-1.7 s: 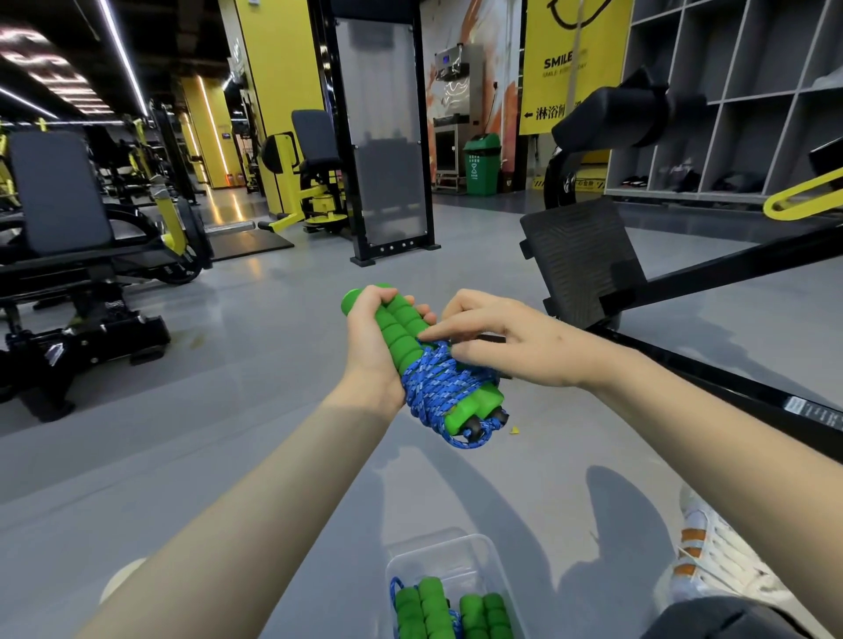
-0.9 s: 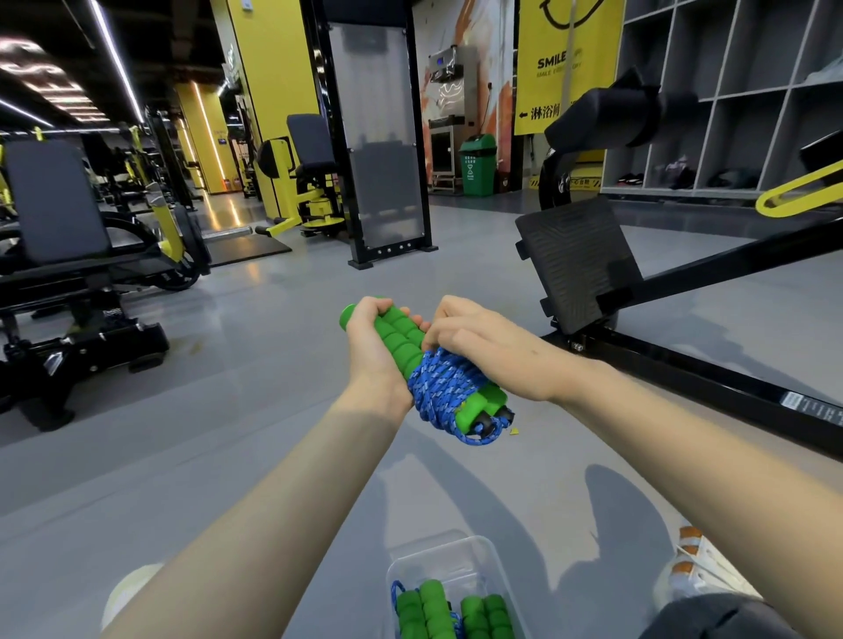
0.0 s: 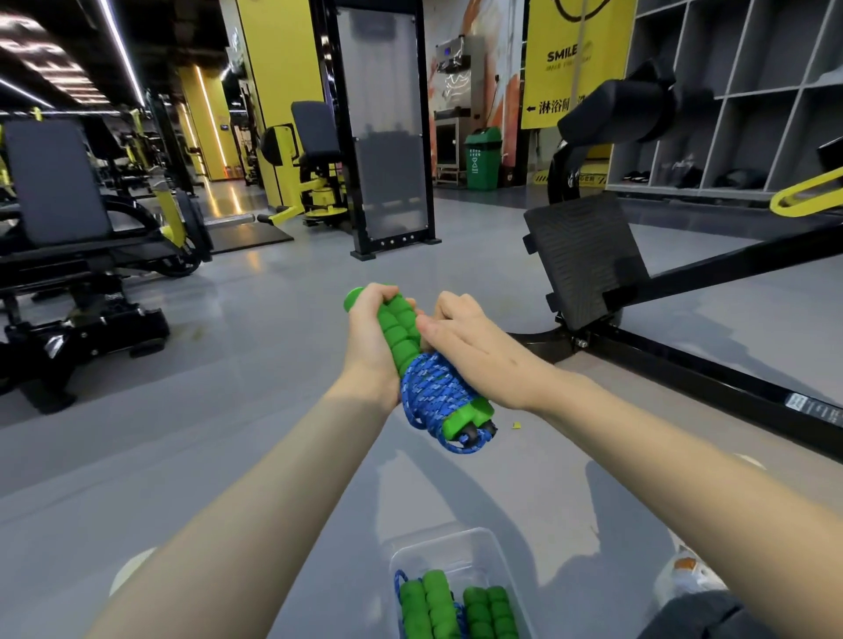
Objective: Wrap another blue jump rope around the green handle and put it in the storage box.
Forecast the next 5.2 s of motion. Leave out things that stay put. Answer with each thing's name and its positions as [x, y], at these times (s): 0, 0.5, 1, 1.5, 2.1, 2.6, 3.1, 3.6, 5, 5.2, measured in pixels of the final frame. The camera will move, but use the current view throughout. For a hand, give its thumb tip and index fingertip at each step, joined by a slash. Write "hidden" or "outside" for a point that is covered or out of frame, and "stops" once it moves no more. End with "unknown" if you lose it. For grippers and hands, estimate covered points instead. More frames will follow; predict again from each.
blue jump rope with green handles: [421, 369] [383, 362] [441, 544] outside [467, 615] [467, 594] [502, 634] outside outside [451, 621]
left hand: [403, 287]/[412, 305] [364, 287]/[376, 300] [449, 400]/[451, 421] [423, 488]/[418, 506] [449, 548]/[454, 563] [463, 512]/[489, 545] [491, 547]/[467, 523] [472, 585]/[459, 537] [475, 624]/[462, 565] [432, 579]/[395, 540]
right hand: [417, 319]/[433, 364] [398, 332]/[405, 343] [425, 528]/[423, 510] [541, 626]/[472, 593] [479, 589]/[455, 567] [471, 609]/[459, 514] [480, 537]/[474, 548] [482, 568]/[493, 570] [473, 636]/[474, 565] [503, 588]/[506, 545]

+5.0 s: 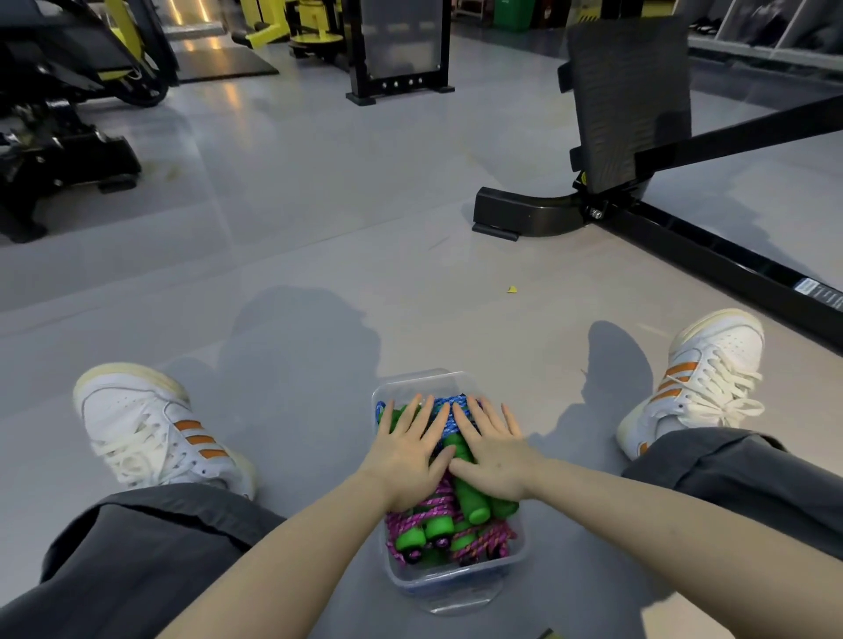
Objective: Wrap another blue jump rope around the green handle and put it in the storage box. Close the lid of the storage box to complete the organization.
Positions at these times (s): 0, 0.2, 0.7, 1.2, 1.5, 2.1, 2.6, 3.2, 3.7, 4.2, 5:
blue jump rope with green handles: [468, 458] [433, 425] stops
clear plastic storage box: [448, 485] [448, 485] [445, 466] [359, 445] [364, 442] [404, 444] [426, 460] [430, 462] stops
clear lid with blue rim: hidden hidden [426, 548] [426, 548] [431, 500] [459, 385] [412, 416] [410, 424] [422, 458] [421, 446] [414, 443]
left hand: [451, 444]/[443, 399] [414, 405]/[380, 373] [377, 411]/[375, 402] [293, 405]/[295, 391] [301, 397]/[307, 384] [339, 408]/[340, 396] [361, 374]/[374, 397] [373, 393]/[370, 413] [381, 413]/[361, 427] [379, 418]/[349, 410] [375, 421]/[389, 419]
right hand: [447, 452]/[455, 400] [480, 418]/[488, 386] [494, 414]/[484, 400] [434, 392]/[428, 384] [478, 437]/[495, 417] [517, 336]/[514, 337] [375, 402]/[387, 376] [461, 376]/[486, 373] [463, 403]/[481, 404] [464, 406]/[478, 395] [469, 408]/[460, 405]

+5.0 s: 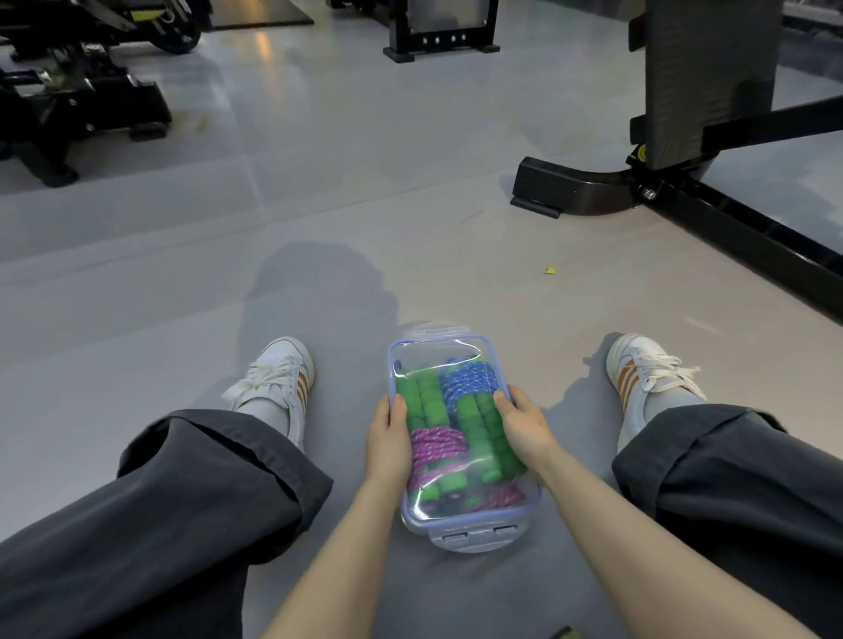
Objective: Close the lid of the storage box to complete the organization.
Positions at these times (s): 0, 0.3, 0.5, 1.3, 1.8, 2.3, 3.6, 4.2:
clear plastic storage box: [458, 445] [458, 443] [460, 435] [456, 431] [460, 435] [445, 441] [449, 425] [450, 416]
clear lid with blue rim: [457, 432] [458, 430] [461, 422] [456, 418] [463, 422] [446, 425] [450, 411] [451, 408]
left hand: [400, 397]/[414, 396] [398, 392]/[391, 380] [407, 391]/[390, 386] [402, 399]/[406, 405] [408, 365]/[393, 330] [401, 361]/[384, 335] [470, 450]/[452, 415] [459, 473]/[461, 401]
right hand: [499, 392]/[490, 388] [498, 391]/[500, 380] [498, 374]/[503, 362] [488, 375]/[501, 347] [448, 371]/[470, 340] [506, 428]/[518, 436] [498, 408]/[507, 378] [480, 473]/[486, 416]

